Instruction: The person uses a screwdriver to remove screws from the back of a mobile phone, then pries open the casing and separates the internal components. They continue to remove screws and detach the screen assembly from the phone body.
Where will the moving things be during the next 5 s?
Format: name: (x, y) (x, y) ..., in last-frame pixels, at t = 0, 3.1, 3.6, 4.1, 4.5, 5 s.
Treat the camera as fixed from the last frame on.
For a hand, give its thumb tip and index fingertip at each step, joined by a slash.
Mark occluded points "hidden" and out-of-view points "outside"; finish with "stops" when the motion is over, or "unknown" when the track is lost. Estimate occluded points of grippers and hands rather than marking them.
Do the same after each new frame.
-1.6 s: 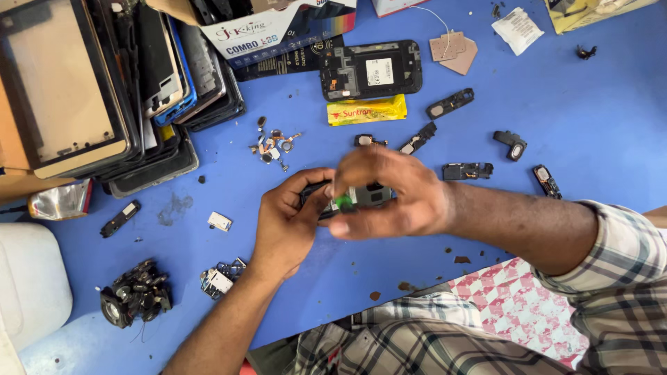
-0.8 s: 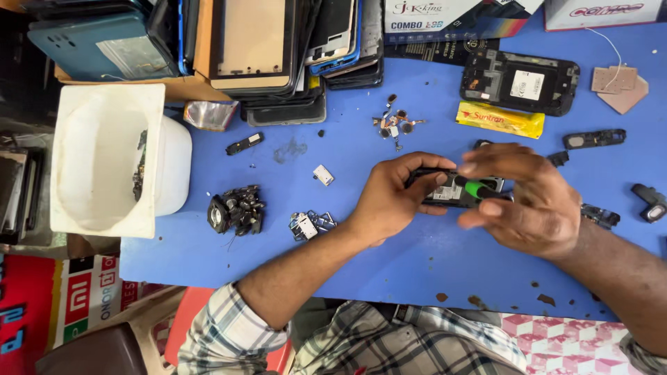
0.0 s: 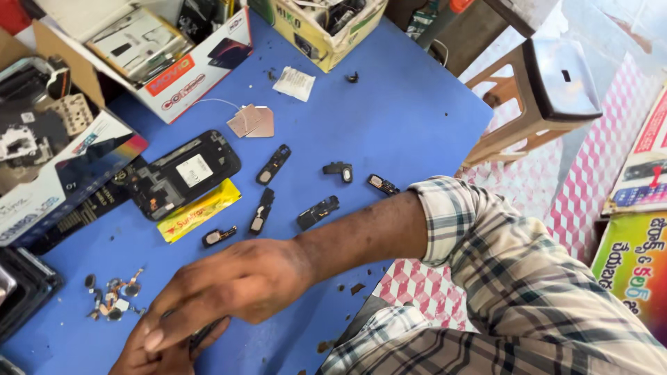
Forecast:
dark grey keypad phone: (200, 335) (190, 300) (196, 294) (179, 314) (180, 333) (179, 335)
green and black screwdriver: hidden hidden hidden (158, 328) (122, 364) (145, 373)
left hand: (180, 306)/(192, 293) (172, 297)/(160, 271) (178, 292)/(164, 265) (158, 322)/(156, 303) (158, 335)/(162, 313) (165, 334)/(168, 311)

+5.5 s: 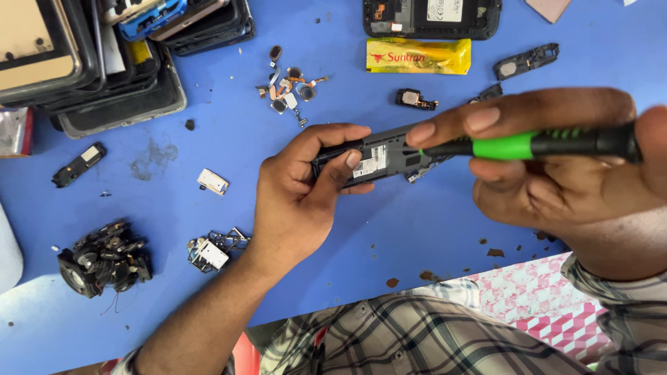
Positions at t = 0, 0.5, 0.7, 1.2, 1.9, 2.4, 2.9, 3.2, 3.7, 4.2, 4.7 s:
green and black screwdriver: (505, 147) (450, 183) (509, 165) hidden hidden hidden hidden hidden (480, 135) (440, 179) (430, 177)
right hand: (595, 118)/(480, 129) (525, 190)/(435, 166) (512, 177)/(454, 151) (512, 235)/(468, 209) (512, 243)/(484, 228) (503, 239)/(488, 232) (506, 241)/(501, 241) (494, 214)/(495, 220) (472, 135)/(449, 124) (505, 194)/(425, 162) (485, 198)/(410, 161)

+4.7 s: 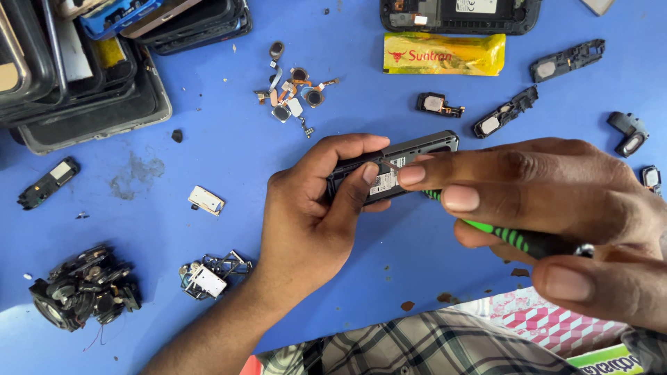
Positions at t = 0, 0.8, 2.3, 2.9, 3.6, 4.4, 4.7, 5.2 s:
dark grey keypad phone: (391, 172) (392, 170) (389, 171) (382, 129) (360, 158) (364, 161) (376, 142) (387, 160)
green and black screwdriver: (479, 224) (451, 241) (495, 183) (532, 124) (401, 166) (398, 167) (429, 153) (450, 150)
left hand: (372, 168)/(384, 143) (373, 167)/(384, 144) (375, 172)/(389, 142) (366, 176)/(382, 156) (345, 207)/(343, 155) (350, 200)/(351, 144) (342, 197)/(307, 138) (354, 178)/(351, 143)
right hand: (561, 267)/(449, 196) (460, 322)/(478, 323) (590, 183)/(457, 177) (473, 151)/(529, 53) (395, 187)/(378, 136) (392, 181)/(378, 142) (403, 182)/(391, 133) (405, 186)/(393, 138)

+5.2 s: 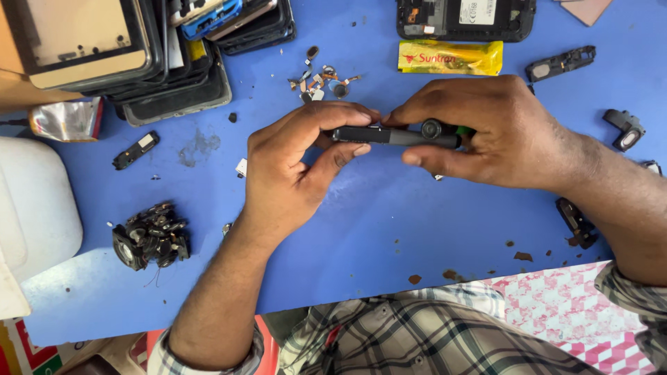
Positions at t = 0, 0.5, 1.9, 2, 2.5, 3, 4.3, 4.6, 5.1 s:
dark grey keypad phone: (394, 135) (386, 146) (341, 106) (335, 100) (339, 95) (340, 84) (297, 96) (289, 92) (283, 89)
green and black screwdriver: (448, 130) (445, 143) (565, 85) (548, 88) (503, 129) (486, 122) (434, 191) (429, 208) (442, 187)
left hand: (367, 148)/(363, 115) (370, 163)/(368, 130) (293, 102)/(303, 92) (282, 96)/(295, 89) (282, 94)/(294, 85) (284, 97)/(298, 88) (246, 97)/(307, 73) (252, 98)/(298, 67) (243, 101)/(293, 77)
right hand: (411, 161)/(401, 121) (405, 154)/(408, 131) (551, 104)/(554, 59) (549, 105)/(550, 50) (498, 155)/(533, 92) (478, 157)/(509, 116) (443, 229)/(450, 197) (432, 242)/(445, 215) (448, 222)/(454, 193)

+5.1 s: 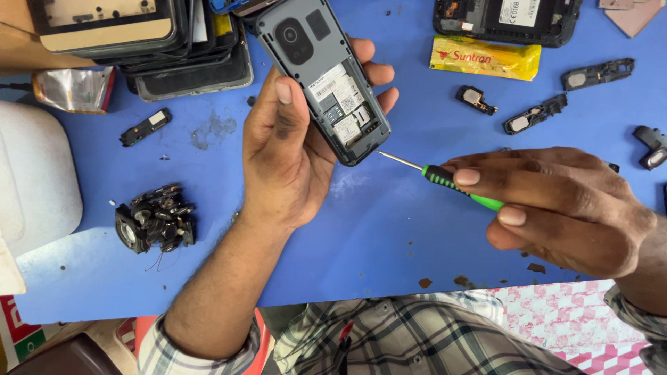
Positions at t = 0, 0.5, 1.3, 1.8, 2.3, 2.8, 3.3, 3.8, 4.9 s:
dark grey keypad phone: (323, 78) (323, 104) (346, 117) (288, 109) (283, 107) (288, 103) (285, 98) (292, 104) (310, 122)
green and black screwdriver: (482, 199) (446, 194) (394, 170) (420, 163) (399, 166) (392, 163) (385, 162) (438, 169) (418, 198)
left hand: (281, 88)/(333, 65) (272, 110)/(354, 72) (315, 127)/(382, 103) (216, 103)/(323, 103) (211, 96)/(314, 101) (217, 99)/(318, 104) (215, 106)/(315, 100) (214, 95)/(325, 95) (227, 102)/(354, 117)
right hand: (483, 236)/(496, 207) (446, 220)/(471, 192) (428, 195)/(411, 176) (446, 171)/(416, 156) (423, 168)/(406, 162) (420, 175)/(410, 164) (417, 177)/(397, 162) (411, 180)/(406, 148) (409, 214)/(414, 188)

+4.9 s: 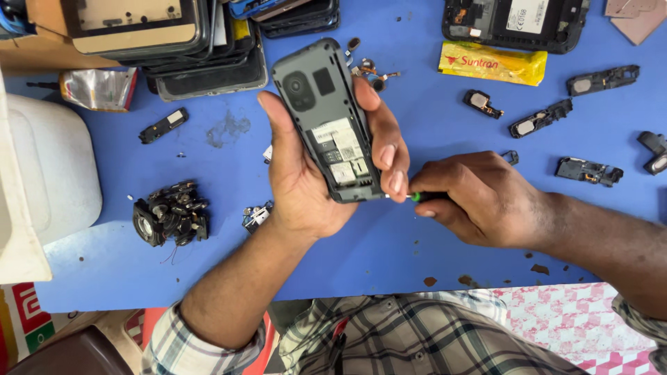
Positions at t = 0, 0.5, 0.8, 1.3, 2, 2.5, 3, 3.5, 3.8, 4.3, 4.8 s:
dark grey keypad phone: (327, 121) (324, 110) (318, 108) (322, 108) (333, 122) (360, 137) (352, 130) (359, 126) (364, 127) (368, 128) (393, 141)
green and black screwdriver: (425, 196) (414, 195) (416, 173) (425, 174) (433, 168) (451, 162) (434, 168) (429, 167) stops
left hand: (253, 102)/(368, 116) (248, 101)/(351, 98) (241, 98)/(343, 91) (244, 98)/(349, 103) (242, 119)/(364, 126) (305, 168)/(387, 121) (276, 134)/(384, 134) (287, 123)/(389, 123) (302, 111)/(390, 123) (312, 108)/(397, 116) (352, 123)/(421, 128)
right hand: (416, 212)/(422, 186) (410, 209)/(409, 186) (416, 187)/(418, 162) (425, 182)/(427, 162) (426, 182)/(433, 157) (434, 173)/(438, 151) (429, 183)/(435, 160) (426, 182)/(429, 158) (425, 183)/(427, 156) (427, 177)/(430, 156) (421, 184)/(425, 162)

